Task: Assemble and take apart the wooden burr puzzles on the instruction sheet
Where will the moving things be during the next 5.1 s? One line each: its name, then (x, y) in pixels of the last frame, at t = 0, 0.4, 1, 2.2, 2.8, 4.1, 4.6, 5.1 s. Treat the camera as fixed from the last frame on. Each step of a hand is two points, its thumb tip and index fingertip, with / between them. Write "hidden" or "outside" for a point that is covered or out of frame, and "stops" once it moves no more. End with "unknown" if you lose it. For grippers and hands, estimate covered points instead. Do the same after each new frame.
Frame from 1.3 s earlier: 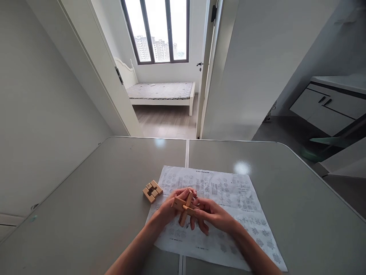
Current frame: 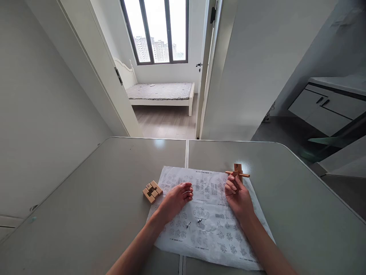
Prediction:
left hand: (199, 180)/(203, 182) (199, 180)/(204, 183) (202, 183)/(207, 185) (204, 189)/(207, 190) (203, 194)/(206, 191) (205, 202)/(207, 197) (201, 199)/(200, 195) (176, 196)/(172, 182)
right hand: (245, 172)/(245, 172) (229, 176)/(229, 178) (216, 185)/(216, 188) (214, 190)/(214, 192) (216, 191)/(216, 192) (222, 195)/(223, 195) (220, 196)/(221, 196) (219, 195)/(219, 197)

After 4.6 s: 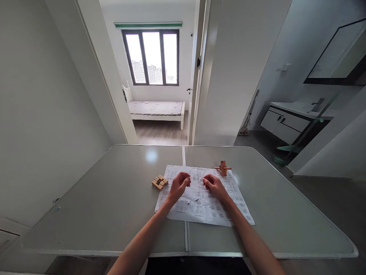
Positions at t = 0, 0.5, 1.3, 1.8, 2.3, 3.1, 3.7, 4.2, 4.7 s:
set of light wooden notched puzzle pieces: (160, 182) (160, 182) (161, 181) (160, 181) (161, 180) (160, 183) (161, 183) (162, 181) (198, 191)
left hand: (203, 175)/(202, 175) (183, 181)/(180, 171) (181, 180)/(181, 174) (181, 179)/(174, 172) (182, 178)/(175, 172) (182, 180)/(175, 173) (182, 180)/(176, 172) (183, 178)/(178, 169) (219, 194)/(218, 177)
right hand: (214, 175)/(215, 178) (214, 176)/(214, 179) (214, 176)/(214, 179) (214, 177)/(214, 179) (214, 177)/(214, 179) (214, 177)/(214, 180) (214, 178)/(214, 180) (214, 177)/(214, 179) (212, 181)/(208, 182)

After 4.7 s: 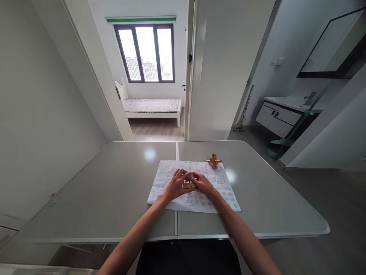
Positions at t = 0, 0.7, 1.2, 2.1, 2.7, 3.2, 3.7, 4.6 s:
set of light wooden notched puzzle pieces: (188, 183) (185, 177) (185, 178) (190, 176) stops
left hand: (208, 185)/(207, 170) (180, 161)/(191, 163) (180, 162)/(190, 167) (194, 170)/(199, 169) (194, 171)/(200, 169) (193, 170)/(201, 171) (194, 169)/(199, 167) (191, 165)/(196, 169)
right hand: (201, 173)/(198, 174) (203, 170)/(201, 170) (205, 169)/(202, 168) (209, 166)/(206, 167) (210, 165)/(207, 167) (209, 165)/(206, 167) (203, 170)/(203, 169) (205, 168)/(204, 167)

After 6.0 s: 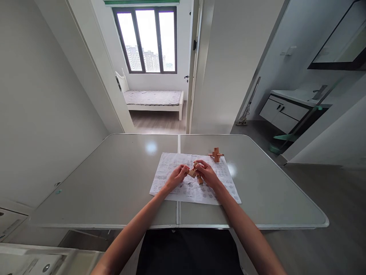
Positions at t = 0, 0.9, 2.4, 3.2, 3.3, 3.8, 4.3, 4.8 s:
right hand: (208, 162)/(206, 161) (204, 167)/(204, 164) (203, 167)/(203, 164) (202, 167)/(203, 165) (202, 167)/(203, 165) (203, 166)/(206, 168) (202, 166)/(203, 169) (203, 166)/(205, 171)

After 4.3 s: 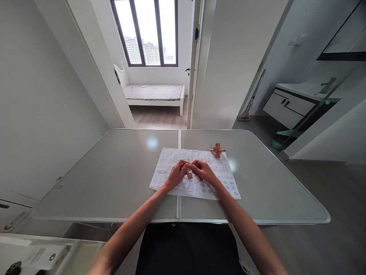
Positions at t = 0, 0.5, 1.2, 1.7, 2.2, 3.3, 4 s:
set of light wooden notched puzzle pieces: (190, 173) (190, 173) (189, 169) (189, 170) (189, 171) (186, 164) (185, 163)
left hand: (200, 161)/(201, 163) (200, 162)/(200, 165) (198, 159)/(200, 163) (199, 160)/(199, 164) (200, 160)/(199, 164) (203, 165)/(199, 156) (204, 165)/(198, 155)

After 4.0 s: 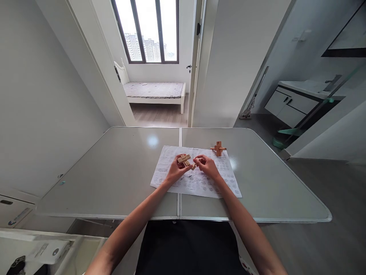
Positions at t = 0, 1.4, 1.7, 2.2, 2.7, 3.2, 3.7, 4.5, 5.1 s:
right hand: (207, 156)/(207, 158) (203, 159)/(208, 162) (203, 159)/(208, 162) (203, 159)/(208, 162) (203, 159)/(207, 162) (203, 160)/(207, 163) (202, 159)/(203, 161) (199, 163)/(202, 162) (203, 159)/(204, 160)

